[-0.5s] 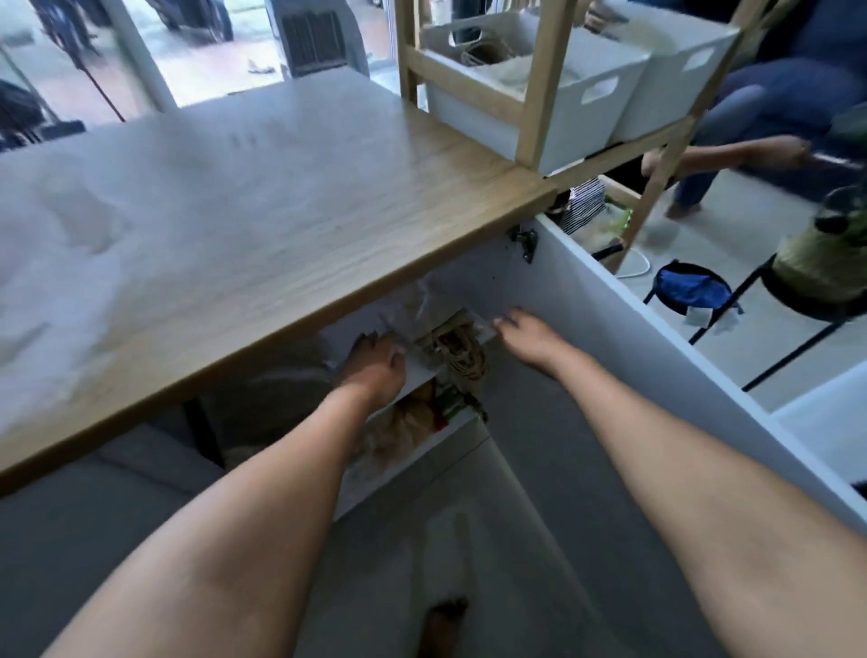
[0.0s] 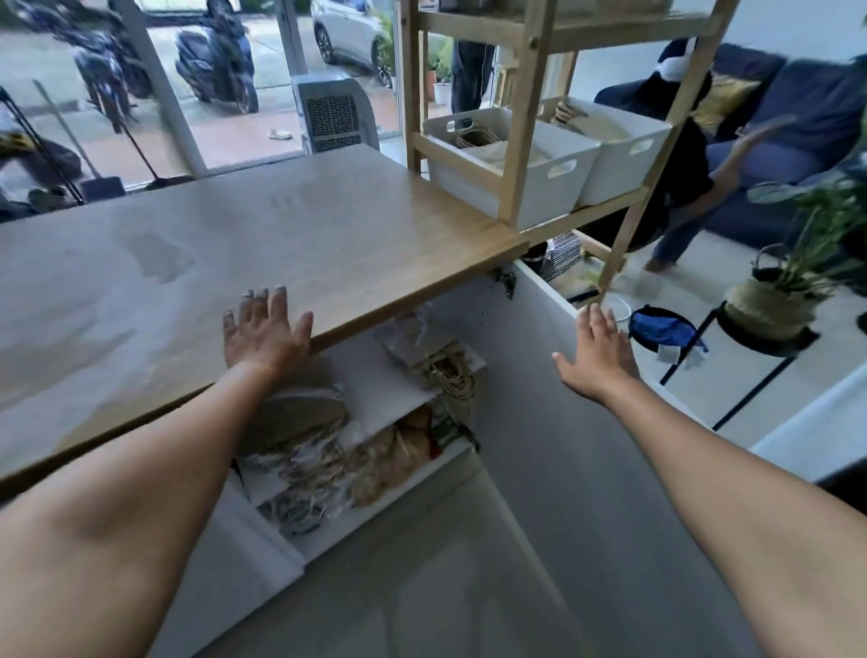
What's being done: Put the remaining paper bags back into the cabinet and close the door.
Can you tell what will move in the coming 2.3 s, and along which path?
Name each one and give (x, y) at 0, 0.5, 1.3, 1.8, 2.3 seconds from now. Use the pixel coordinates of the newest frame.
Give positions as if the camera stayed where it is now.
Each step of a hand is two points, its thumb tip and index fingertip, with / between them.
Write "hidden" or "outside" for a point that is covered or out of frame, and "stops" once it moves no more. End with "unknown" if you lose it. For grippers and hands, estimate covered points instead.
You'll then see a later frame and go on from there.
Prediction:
white cabinet door: (610, 468) (590, 478) (469, 474) (380, 450) (374, 422)
right hand: (555, 350)/(588, 307) (526, 362)/(591, 323) (483, 338)/(497, 336) (442, 316)/(445, 338) (427, 318)/(429, 337)

